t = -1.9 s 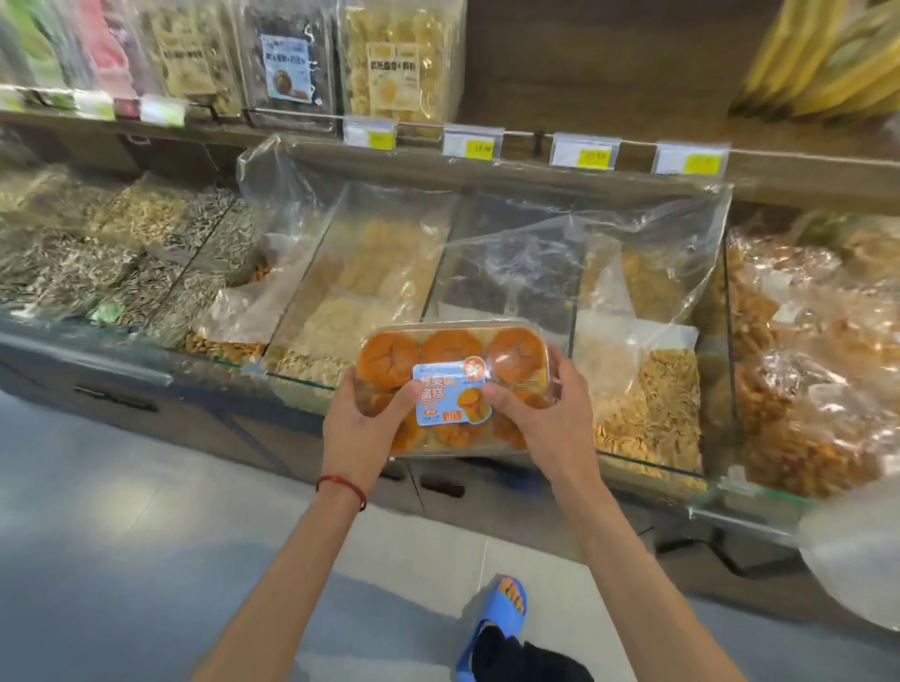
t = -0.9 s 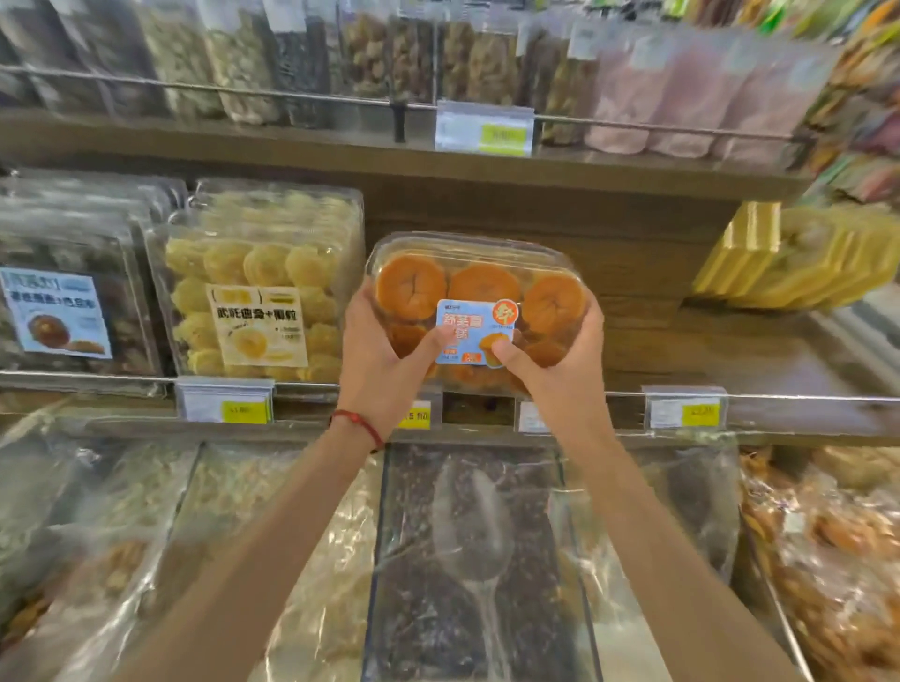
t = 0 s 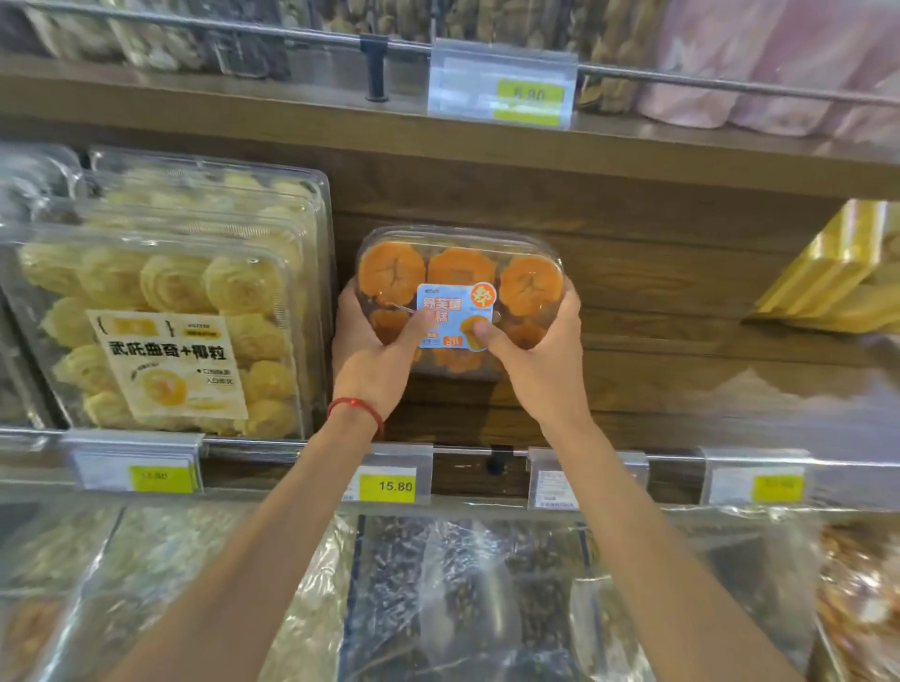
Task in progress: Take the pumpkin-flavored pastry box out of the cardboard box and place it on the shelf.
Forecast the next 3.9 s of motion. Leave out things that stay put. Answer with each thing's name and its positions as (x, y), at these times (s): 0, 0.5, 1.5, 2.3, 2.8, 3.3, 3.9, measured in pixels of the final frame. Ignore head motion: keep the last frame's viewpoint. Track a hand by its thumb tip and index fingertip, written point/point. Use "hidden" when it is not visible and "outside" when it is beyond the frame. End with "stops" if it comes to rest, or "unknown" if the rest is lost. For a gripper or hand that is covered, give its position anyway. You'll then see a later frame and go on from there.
clear box of orange pumpkin pastries with blue label: (460, 302) (455, 309) (431, 334) (431, 334) hidden hidden hidden
left hand: (430, 309)/(371, 275) (428, 315)/(340, 293) (392, 568)/(391, 498) unknown
right hand: (471, 319)/(543, 271) (466, 327)/(543, 294) (473, 593)/(472, 536) unknown

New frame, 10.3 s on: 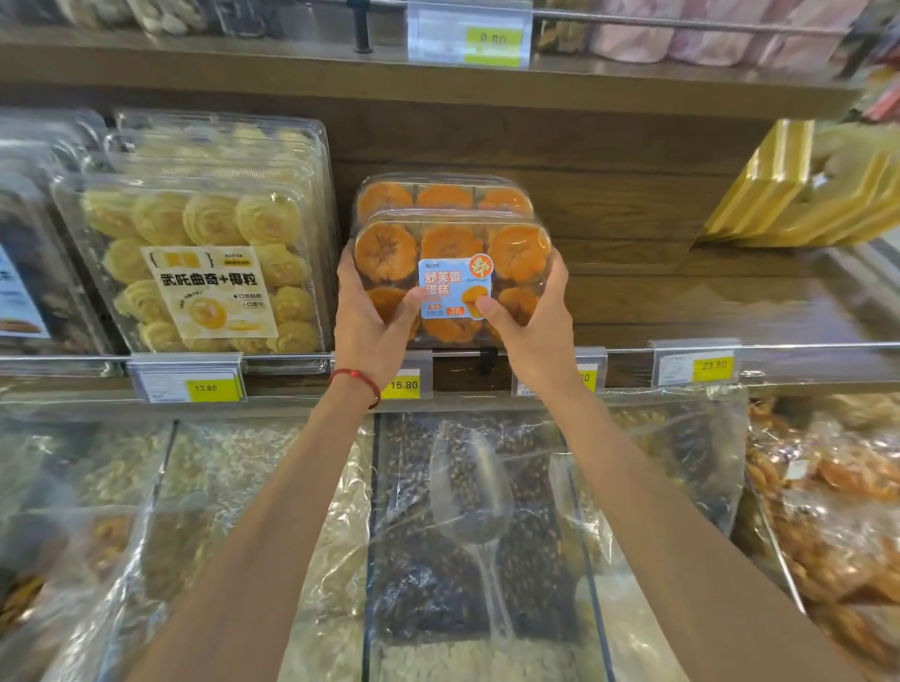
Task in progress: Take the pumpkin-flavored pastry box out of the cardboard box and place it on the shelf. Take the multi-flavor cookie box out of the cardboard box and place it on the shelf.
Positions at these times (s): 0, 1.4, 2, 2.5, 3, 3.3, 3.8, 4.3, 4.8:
left hand: (427, 284)/(356, 242) (373, 609)/(362, 569) outside unknown
right hand: (474, 293)/(540, 246) (461, 594)/(445, 562) outside unknown

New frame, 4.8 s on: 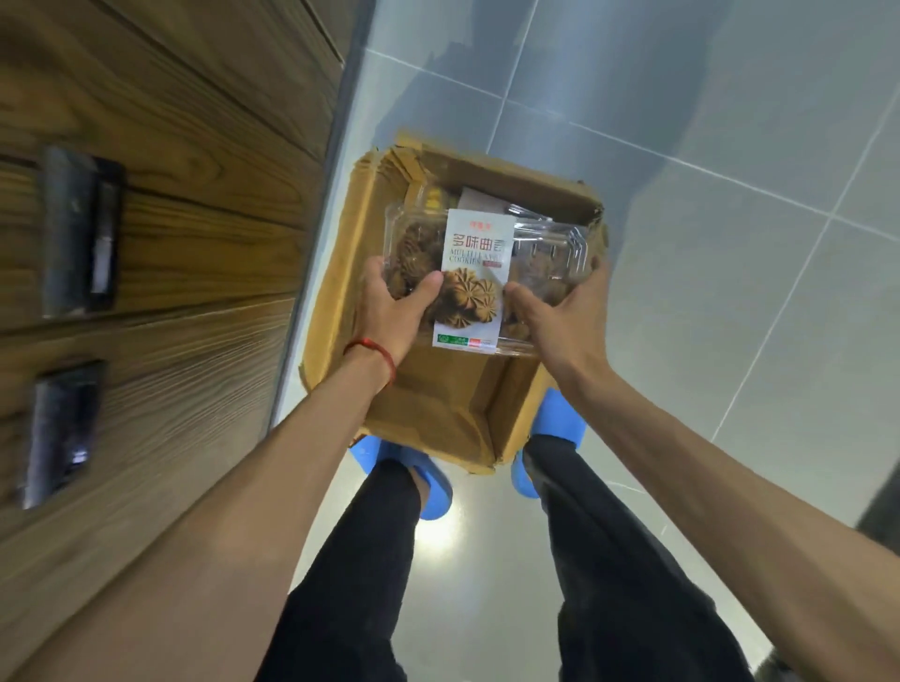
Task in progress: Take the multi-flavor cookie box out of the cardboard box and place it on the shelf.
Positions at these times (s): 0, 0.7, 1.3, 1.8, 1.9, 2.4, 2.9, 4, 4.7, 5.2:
clear box of brown multi-flavor cookies: (482, 280) outside hidden hidden hidden hidden hidden hidden hidden hidden
left hand: (441, 275)/(396, 260) outside/(440, 588) unknown
right hand: (507, 287)/(556, 247) outside unknown

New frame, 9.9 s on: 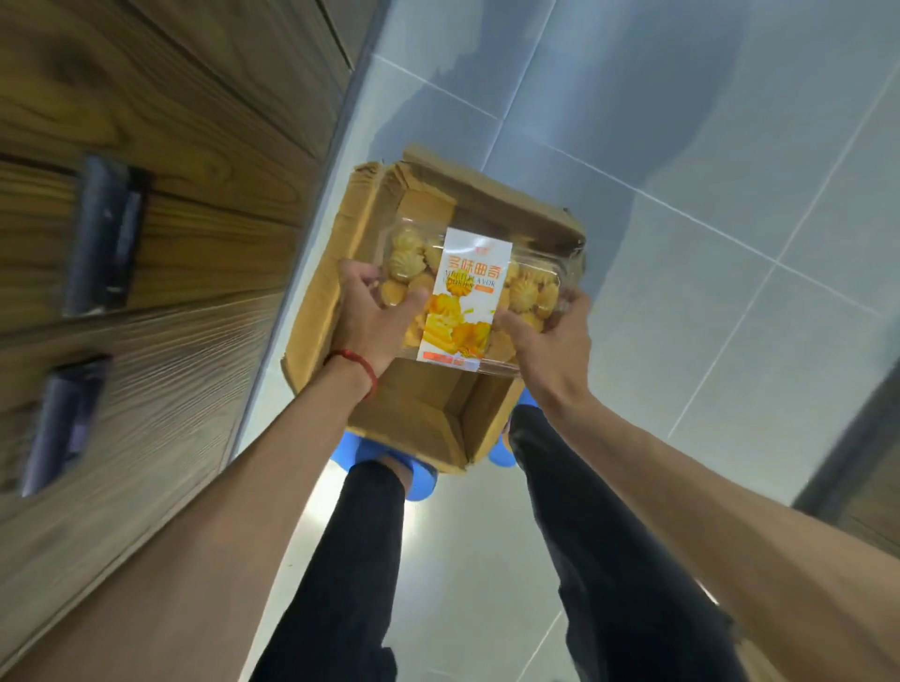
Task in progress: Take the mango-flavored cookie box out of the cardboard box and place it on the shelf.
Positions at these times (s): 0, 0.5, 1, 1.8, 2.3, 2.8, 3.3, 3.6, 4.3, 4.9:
clear box of yellow mango cookies: (472, 298) (495, 539) outside hidden hidden hidden hidden hidden hidden hidden
left hand: (427, 300)/(383, 280) (446, 576)/(344, 475) outside unknown
right hand: (491, 307)/(540, 286) (541, 594)/(665, 553) outside unknown

